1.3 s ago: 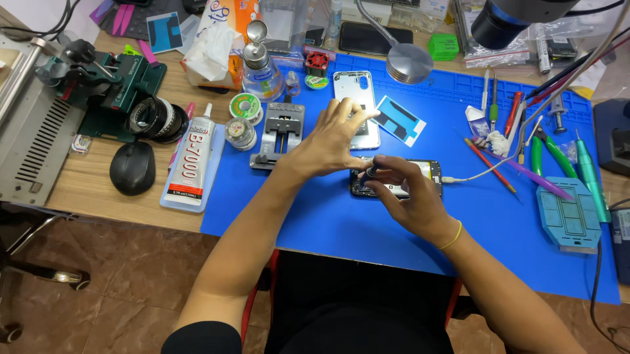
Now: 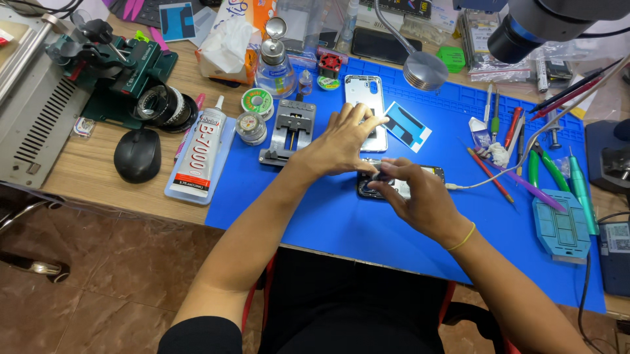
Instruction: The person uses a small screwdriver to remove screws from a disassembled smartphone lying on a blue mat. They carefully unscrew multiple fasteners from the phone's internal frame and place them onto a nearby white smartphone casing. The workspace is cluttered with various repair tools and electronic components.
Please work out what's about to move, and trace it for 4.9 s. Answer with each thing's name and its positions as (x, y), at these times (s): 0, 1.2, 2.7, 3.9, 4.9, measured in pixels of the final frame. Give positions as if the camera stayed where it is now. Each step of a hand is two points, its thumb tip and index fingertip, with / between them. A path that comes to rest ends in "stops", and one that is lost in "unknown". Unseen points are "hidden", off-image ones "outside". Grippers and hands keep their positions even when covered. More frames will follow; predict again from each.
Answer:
small silver screwdriver: (380, 174) (378, 177) hidden (436, 134) (430, 133)
left hand: (376, 175)/(385, 122) (374, 174)/(382, 128) (368, 173)/(384, 127) (349, 108)/(349, 105) (358, 89)/(355, 91)
right hand: (375, 186)/(387, 169) (372, 187)/(389, 174) (377, 188)/(374, 183) (433, 133)/(437, 128) (425, 134)/(428, 128)

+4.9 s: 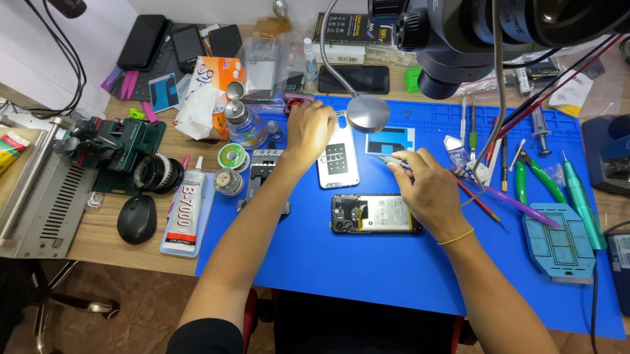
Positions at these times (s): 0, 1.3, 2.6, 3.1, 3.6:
small silver screwdriver: (396, 162) (373, 176) hidden hidden hidden
left hand: (333, 120)/(331, 122) (348, 177)/(346, 164) (345, 201)/(339, 151) stops
right hand: (389, 165)/(394, 157) (379, 175)/(379, 170) (340, 212)/(341, 209) (352, 211)/(350, 206) (347, 211)/(352, 210)

